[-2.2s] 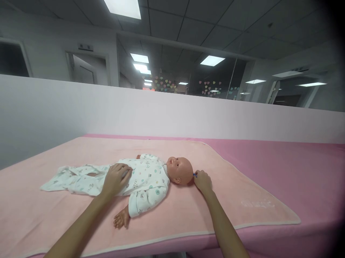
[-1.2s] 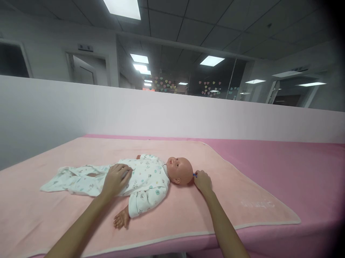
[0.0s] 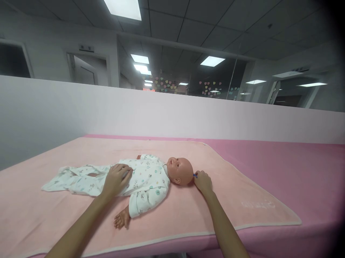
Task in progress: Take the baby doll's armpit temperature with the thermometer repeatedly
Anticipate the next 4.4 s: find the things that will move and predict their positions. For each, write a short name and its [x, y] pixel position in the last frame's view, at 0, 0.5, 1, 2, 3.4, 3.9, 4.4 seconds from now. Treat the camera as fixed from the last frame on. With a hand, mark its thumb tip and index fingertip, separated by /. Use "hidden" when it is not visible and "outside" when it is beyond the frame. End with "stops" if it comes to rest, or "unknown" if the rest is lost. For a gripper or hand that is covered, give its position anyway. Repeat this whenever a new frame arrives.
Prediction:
glass thermometer with blue tip: [196, 175] [196, 175] [196, 175] [196, 154] [157, 126] stops
left hand: [130, 172]/[133, 171] [130, 172]/[132, 171] [126, 168]/[127, 167] [151, 141]/[153, 142] [147, 126]/[145, 126] [147, 126]/[145, 125] [145, 124]/[144, 122]
right hand: [196, 175]/[196, 177] [196, 175]/[196, 177] [199, 174]/[199, 171] [197, 153]/[195, 153] [173, 126]/[173, 126] stops

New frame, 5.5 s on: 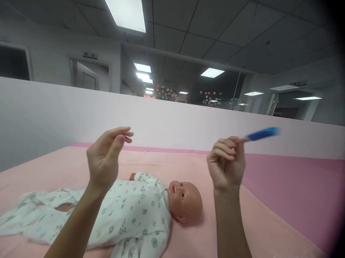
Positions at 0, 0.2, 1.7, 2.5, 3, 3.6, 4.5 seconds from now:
glass thermometer with blue tip: [252, 137] [181, 152] [231, 163] [182, 149] [200, 147] [212, 216] [215, 229]
left hand: [123, 136]/[130, 130] [105, 132]/[116, 133] [123, 139]/[133, 143] [127, 143]/[138, 146] [149, 153]/[149, 160] [162, 188]/[161, 186] [157, 191]/[158, 194]
right hand: [235, 140]/[233, 140] [191, 146]/[191, 149] [195, 148]/[190, 154] [198, 146]/[195, 147] [209, 149]/[206, 150] [222, 227]/[220, 231] [165, 197]/[163, 201]

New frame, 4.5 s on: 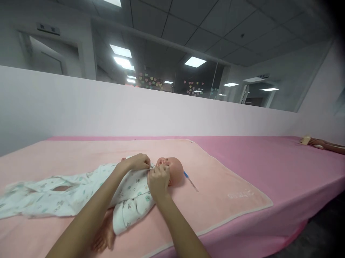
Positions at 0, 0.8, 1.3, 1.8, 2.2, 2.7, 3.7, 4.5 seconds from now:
left hand: [147, 168]/[147, 171] [148, 168]/[148, 170] [148, 168]/[149, 171] [134, 174]/[136, 173] [130, 174]/[136, 173] [133, 174]/[139, 170] [135, 170]/[141, 163] [133, 172]/[138, 166]
right hand: [153, 171]/[151, 175] [152, 171]/[150, 175] [154, 169]/[153, 172] [149, 174]/[147, 177] [133, 175]/[133, 171] [136, 176]/[134, 174] [139, 173]/[136, 172] [139, 172]/[135, 173]

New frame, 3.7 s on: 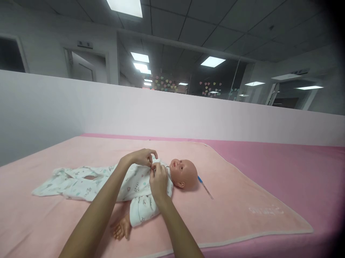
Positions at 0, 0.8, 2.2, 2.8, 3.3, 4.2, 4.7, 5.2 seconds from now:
glass thermometer with blue tip: [205, 187] [205, 187] [205, 187] [205, 187] [205, 187] [205, 187] [204, 186] [202, 155]
left hand: [151, 166]/[156, 160] [148, 167]/[152, 163] [133, 169]/[140, 162] [134, 170]/[141, 161] [135, 170]/[141, 161] [156, 169]/[157, 170] [156, 169]/[158, 170] [159, 153]/[159, 156]
right hand: [154, 170]/[151, 168] [153, 169]/[150, 169] [137, 173]/[134, 176] [140, 172]/[138, 173] [142, 172]/[139, 170] [211, 192]/[211, 188] [212, 192]/[210, 195] [214, 161]/[211, 164]

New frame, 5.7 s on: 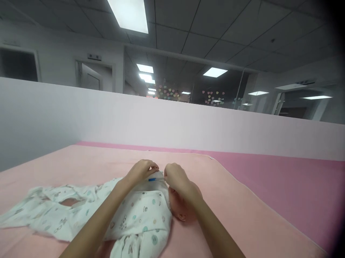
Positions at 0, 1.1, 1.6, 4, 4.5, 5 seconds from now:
left hand: [158, 169]/[159, 171] [153, 172]/[160, 173] [152, 173]/[159, 169] [161, 178]/[153, 181] [161, 178]/[153, 182] unknown

